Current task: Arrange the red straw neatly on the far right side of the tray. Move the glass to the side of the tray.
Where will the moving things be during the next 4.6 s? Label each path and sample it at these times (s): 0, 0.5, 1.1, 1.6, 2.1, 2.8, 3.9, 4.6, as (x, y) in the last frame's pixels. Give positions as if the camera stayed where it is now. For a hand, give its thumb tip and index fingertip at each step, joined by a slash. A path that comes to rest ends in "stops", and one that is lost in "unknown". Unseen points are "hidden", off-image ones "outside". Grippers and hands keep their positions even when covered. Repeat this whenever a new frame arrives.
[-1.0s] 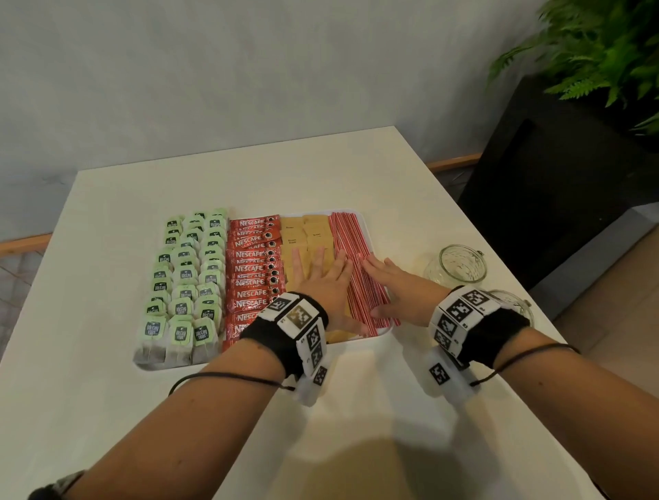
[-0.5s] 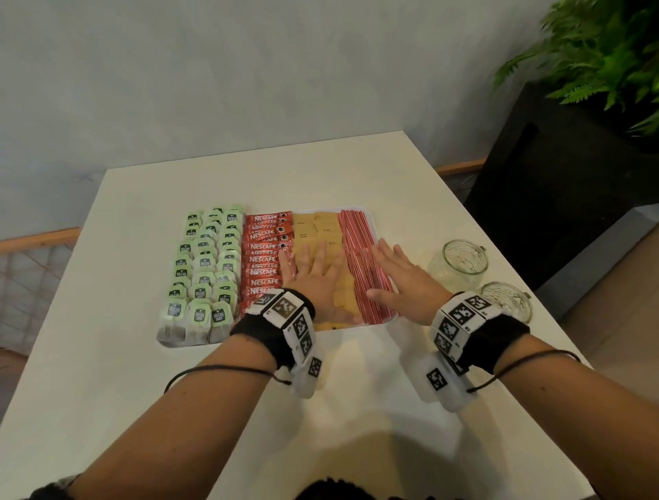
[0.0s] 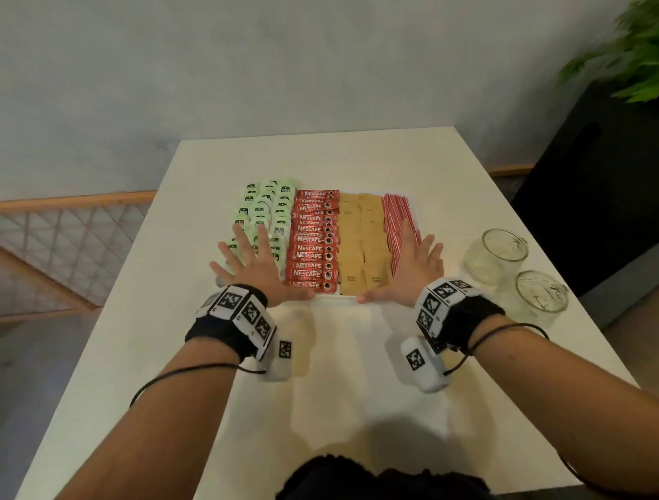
white tray of tea bags, sachets and straws: (323, 241) (306, 231) (300, 217) stops
clear glass mug: (497, 255) (497, 255) (497, 255) (497, 255) (497, 255) (497, 255) (466, 228) (416, 172)
clear glass mug: (533, 297) (533, 297) (533, 297) (533, 297) (533, 297) (494, 319) (386, 214) (362, 180)
left hand: (316, 294)/(259, 224) (280, 287)/(225, 219) (276, 266)/(229, 209) (285, 262)/(241, 203) (441, 285)/(420, 262) (514, 360)/(474, 272) (408, 227)/(376, 191) (380, 191)/(355, 160)
right hand: (357, 302)/(412, 224) (351, 287)/(387, 197) (344, 265)/(378, 182) (350, 267)/(389, 190) (488, 295)/(517, 237) (531, 270)/(524, 315) (457, 233)/(483, 204) (408, 177)/(434, 155)

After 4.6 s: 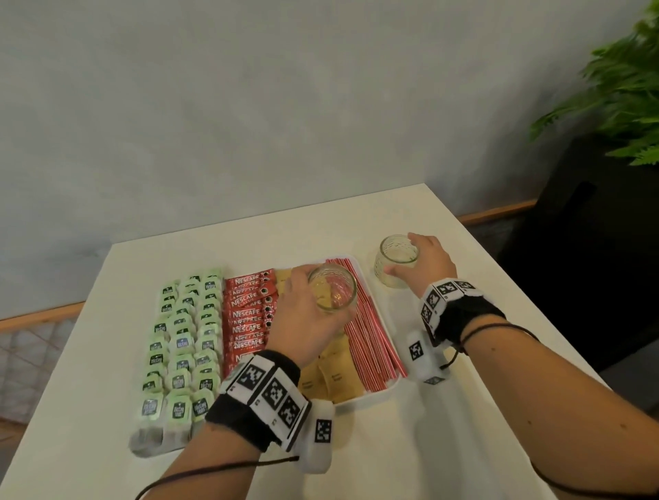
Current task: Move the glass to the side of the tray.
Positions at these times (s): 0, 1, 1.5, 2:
clear glass mug: (333, 292) (379, 293) (445, 297) (421, 322)
left hand: (358, 309)/(320, 267) (421, 312)/(348, 262) (424, 316)/(411, 272) (387, 260)/(390, 256)
right hand: (387, 267)/(413, 234) (397, 286)/(385, 295) (461, 274)/(450, 287) (434, 298)/(420, 298)

